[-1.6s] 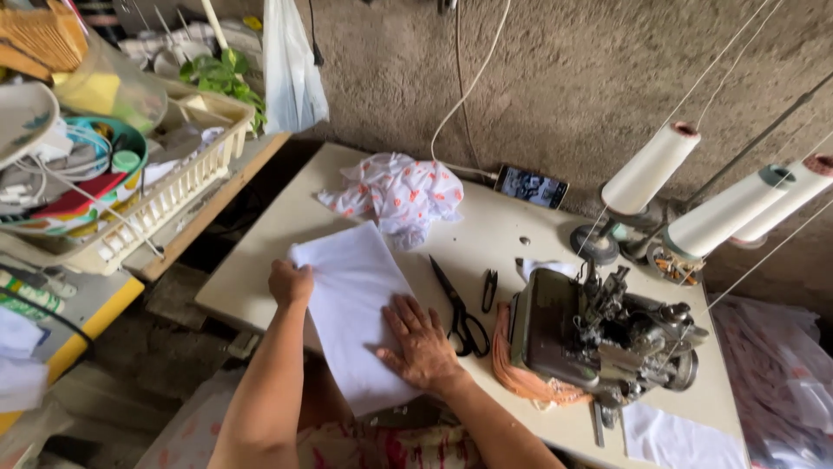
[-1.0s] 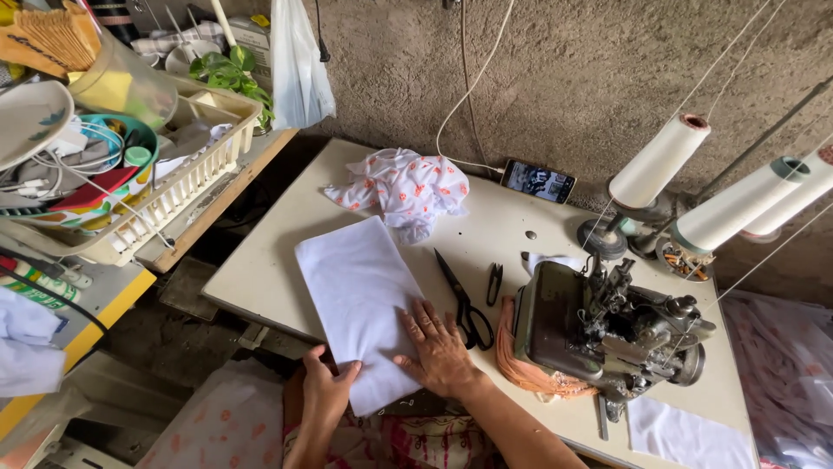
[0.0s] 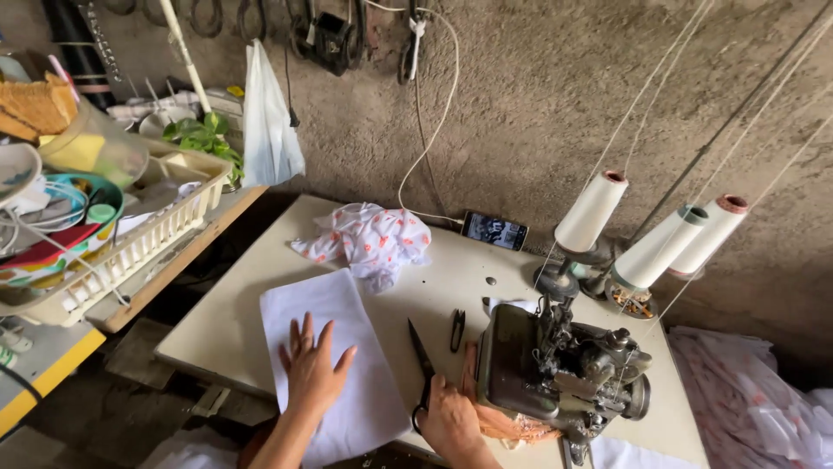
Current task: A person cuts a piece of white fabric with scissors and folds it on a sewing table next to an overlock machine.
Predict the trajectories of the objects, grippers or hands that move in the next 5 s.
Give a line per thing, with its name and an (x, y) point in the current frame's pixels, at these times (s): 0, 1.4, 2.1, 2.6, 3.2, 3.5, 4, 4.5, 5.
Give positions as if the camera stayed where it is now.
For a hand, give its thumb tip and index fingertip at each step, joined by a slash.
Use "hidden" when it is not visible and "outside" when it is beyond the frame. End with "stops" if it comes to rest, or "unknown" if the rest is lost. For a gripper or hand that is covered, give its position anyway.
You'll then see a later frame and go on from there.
large black scissors: (427, 374) outside outside (415, 464) (414, 450) (412, 453) (406, 442) (419, 468) outside
left hand: (352, 350)/(331, 324) (308, 415)/(300, 431) (322, 366)/(320, 367) (300, 438)/(298, 437) (300, 431)/(291, 444) (367, 441)/(367, 379) (360, 410)/(369, 376) (372, 445)/(380, 407) (375, 456)/(381, 416)
right hand: (422, 407)/(437, 383) outside outside (456, 454)/outside (449, 453)/outside (438, 466)/outside (440, 450)/outside outside outside

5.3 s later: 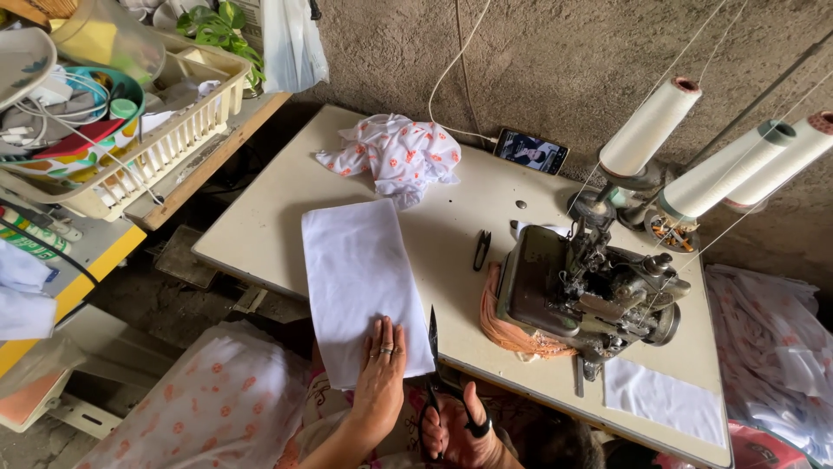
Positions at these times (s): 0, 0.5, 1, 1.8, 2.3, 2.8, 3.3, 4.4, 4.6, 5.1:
large black scissors: (436, 378) (443, 384) (443, 387) (447, 393) (431, 404) (416, 366) (423, 370) (433, 369) (430, 371) (426, 350)
left hand: (390, 362)/(399, 326) (392, 363)/(400, 328) (406, 359)/(405, 347) (404, 358)/(401, 356) (397, 337)/(401, 334) (399, 345)/(404, 343) (397, 353)/(408, 353) (408, 370)/(401, 317) (412, 358)/(408, 319) (409, 355)/(409, 324)
right hand: (472, 383)/(436, 420) (481, 397)/(440, 429) (478, 400)/(442, 437) (482, 406)/(448, 445) (466, 410)/(423, 459) (450, 372)/(401, 407) (458, 376)/(411, 413) (453, 380)/(435, 410) (462, 381)/(429, 415) (457, 361)/(421, 393)

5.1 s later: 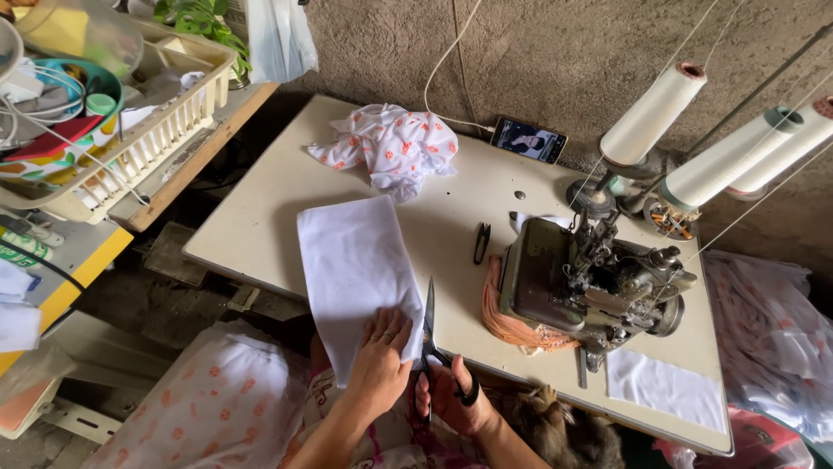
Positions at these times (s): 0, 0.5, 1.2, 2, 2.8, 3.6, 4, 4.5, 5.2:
folded white fabric: (361, 287) (362, 290) (366, 284) (362, 281) (365, 290) (371, 305) (377, 309) (371, 312) (366, 317)
large black scissors: (428, 347) (433, 353) (423, 353) (418, 334) (425, 326) (423, 346) (426, 358) (421, 353) (423, 344)
left hand: (410, 351)/(410, 320) (409, 350)/(411, 318) (383, 290)/(400, 283) (395, 294)/(408, 296) (394, 277)/(384, 251) (393, 268)/(383, 254) (359, 252)/(340, 238) (400, 268)/(391, 247) (403, 283)/(393, 258)
right hand: (460, 357)/(425, 389) (447, 361)/(441, 391) (459, 354)/(413, 399) (447, 332)/(405, 376) (452, 324)/(395, 352) (446, 356)/(416, 383) (436, 377)/(429, 405) (448, 369)/(416, 395) (443, 358)/(420, 385)

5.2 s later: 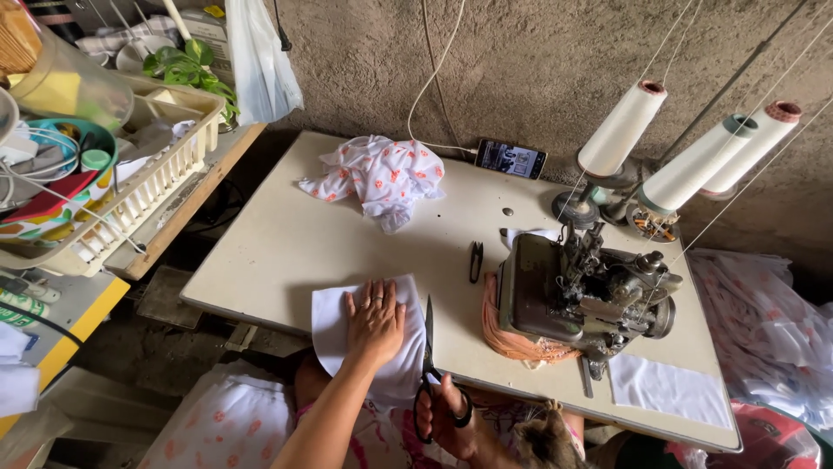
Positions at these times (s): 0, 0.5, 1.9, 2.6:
large black scissors: (428, 365) (428, 359) (449, 284) hidden
left hand: (403, 306)/(390, 282) (407, 321)/(395, 294) (412, 322)/(405, 298) (273, 382)/(268, 346)
right hand: (449, 377)/(428, 407) (450, 366)/(428, 399) (446, 314)/(457, 314) (468, 265)/(439, 266)

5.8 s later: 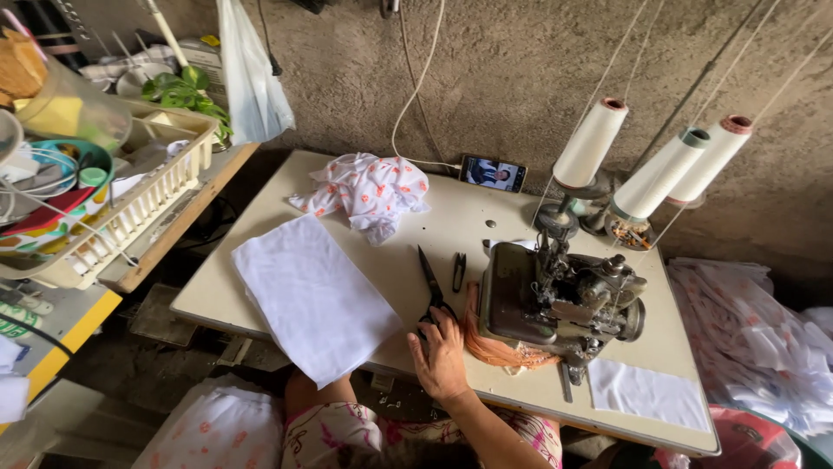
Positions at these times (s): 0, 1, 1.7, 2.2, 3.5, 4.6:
large black scissors: (433, 288) (433, 297) (431, 326) (448, 397) (415, 406) (407, 390)
right hand: (410, 336)/(417, 326) (370, 324)/(386, 309) (425, 356)/(442, 338) (467, 411)/(454, 438) (446, 404)/(425, 456) (429, 389)/(408, 440)

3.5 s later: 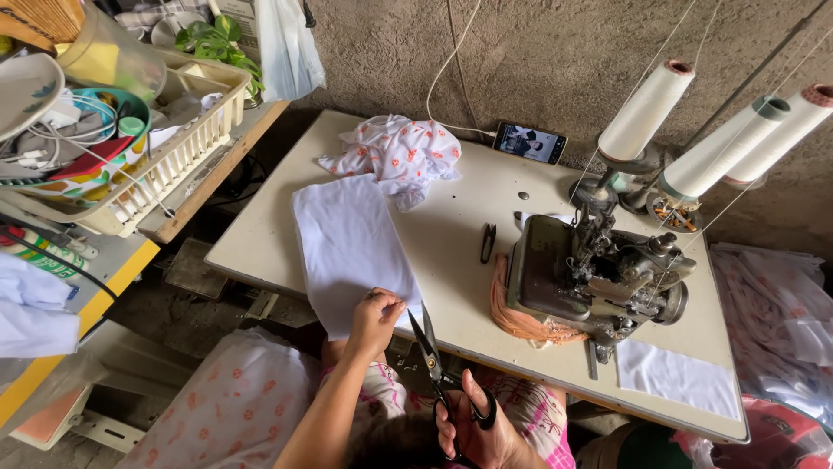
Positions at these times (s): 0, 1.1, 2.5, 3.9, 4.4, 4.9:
large black scissors: (436, 369) (429, 353) (435, 341) (405, 270) (394, 238) (386, 225)
right hand: (467, 370)/(443, 416) (451, 353)/(428, 400) (458, 341)/(436, 384) (418, 259)/(410, 293) (411, 227)/(397, 269) (393, 206)/(389, 239)

